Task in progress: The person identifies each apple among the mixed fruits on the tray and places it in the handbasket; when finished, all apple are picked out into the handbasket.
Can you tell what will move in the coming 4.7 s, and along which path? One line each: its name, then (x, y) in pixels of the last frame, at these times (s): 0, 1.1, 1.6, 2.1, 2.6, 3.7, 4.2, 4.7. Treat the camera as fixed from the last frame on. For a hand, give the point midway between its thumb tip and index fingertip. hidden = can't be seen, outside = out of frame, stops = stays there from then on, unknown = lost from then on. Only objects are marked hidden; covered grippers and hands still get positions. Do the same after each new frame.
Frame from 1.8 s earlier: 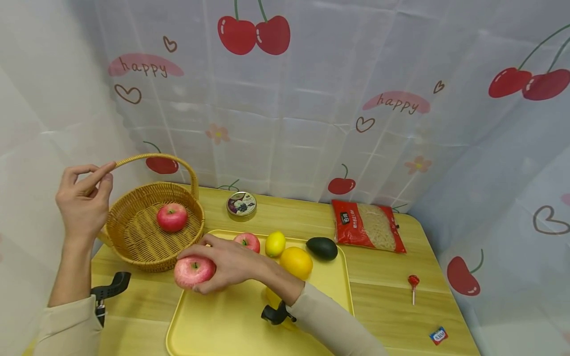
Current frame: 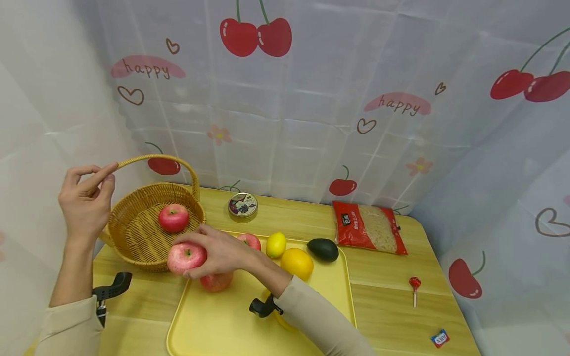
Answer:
pale pink-red apple: (187, 258) (185, 249) (181, 246) (179, 243) (177, 239) (175, 234) stops
right hand: (182, 260) (180, 250) (176, 246) (173, 241) (171, 237) stops

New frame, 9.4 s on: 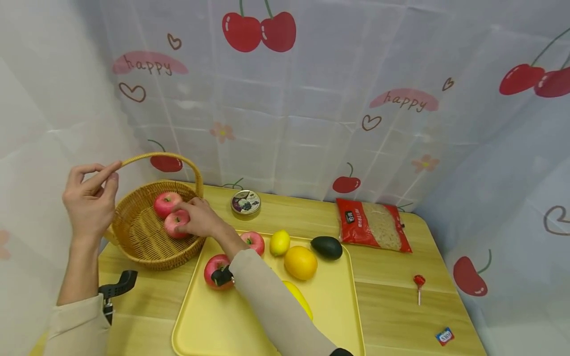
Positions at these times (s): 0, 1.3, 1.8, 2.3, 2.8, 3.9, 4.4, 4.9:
red apple: (218, 272) (218, 272) (218, 272) (218, 272) (219, 274) (216, 279) (214, 282) (213, 285)
right hand: (175, 221) (178, 226) (192, 249) (209, 267) (215, 272) (210, 282) (209, 285) (207, 287)

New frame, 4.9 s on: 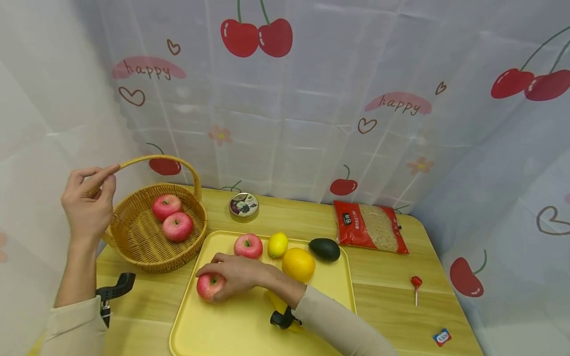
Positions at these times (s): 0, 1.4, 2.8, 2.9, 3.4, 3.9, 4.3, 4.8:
red apple: (211, 287) (208, 282) (206, 275) (206, 274) (204, 271) (203, 269) (203, 266) (198, 264)
right hand: (205, 288) (201, 286) (199, 278) (199, 277) (199, 273) (198, 271) (196, 268) (192, 265)

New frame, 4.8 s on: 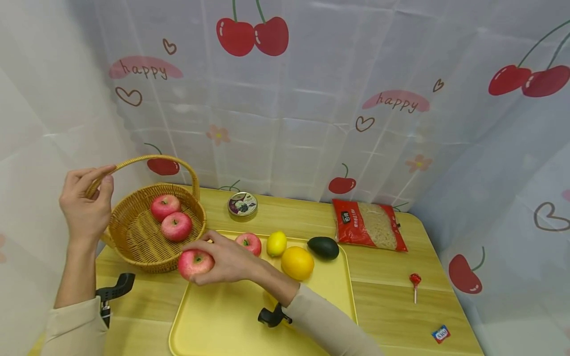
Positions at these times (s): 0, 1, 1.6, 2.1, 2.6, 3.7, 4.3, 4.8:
red apple: (196, 264) (186, 257) (181, 253) (176, 251) (164, 248) (163, 241) (158, 244) (159, 244)
right hand: (190, 265) (180, 257) (174, 252) (169, 250) (158, 249) (158, 240) (152, 246) (154, 244)

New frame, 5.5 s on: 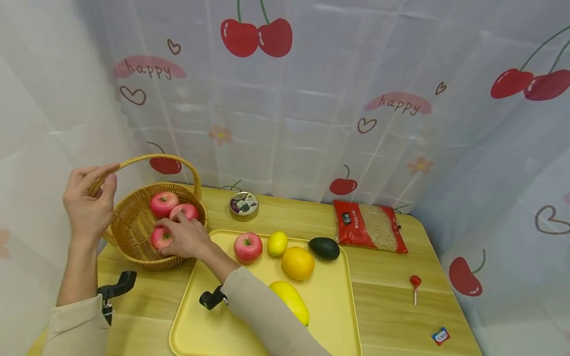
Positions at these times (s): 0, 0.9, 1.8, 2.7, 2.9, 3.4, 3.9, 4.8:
pale pink-red apple: (184, 214) (185, 214) (182, 210) (178, 206) stops
red apple: (163, 239) (165, 242) (168, 239) (173, 231) (174, 231) (176, 229) stops
red apple: (164, 204) (164, 204) (159, 204) (151, 206) (149, 207) stops
right hand: (159, 239) (161, 241) (168, 236) (175, 227) stops

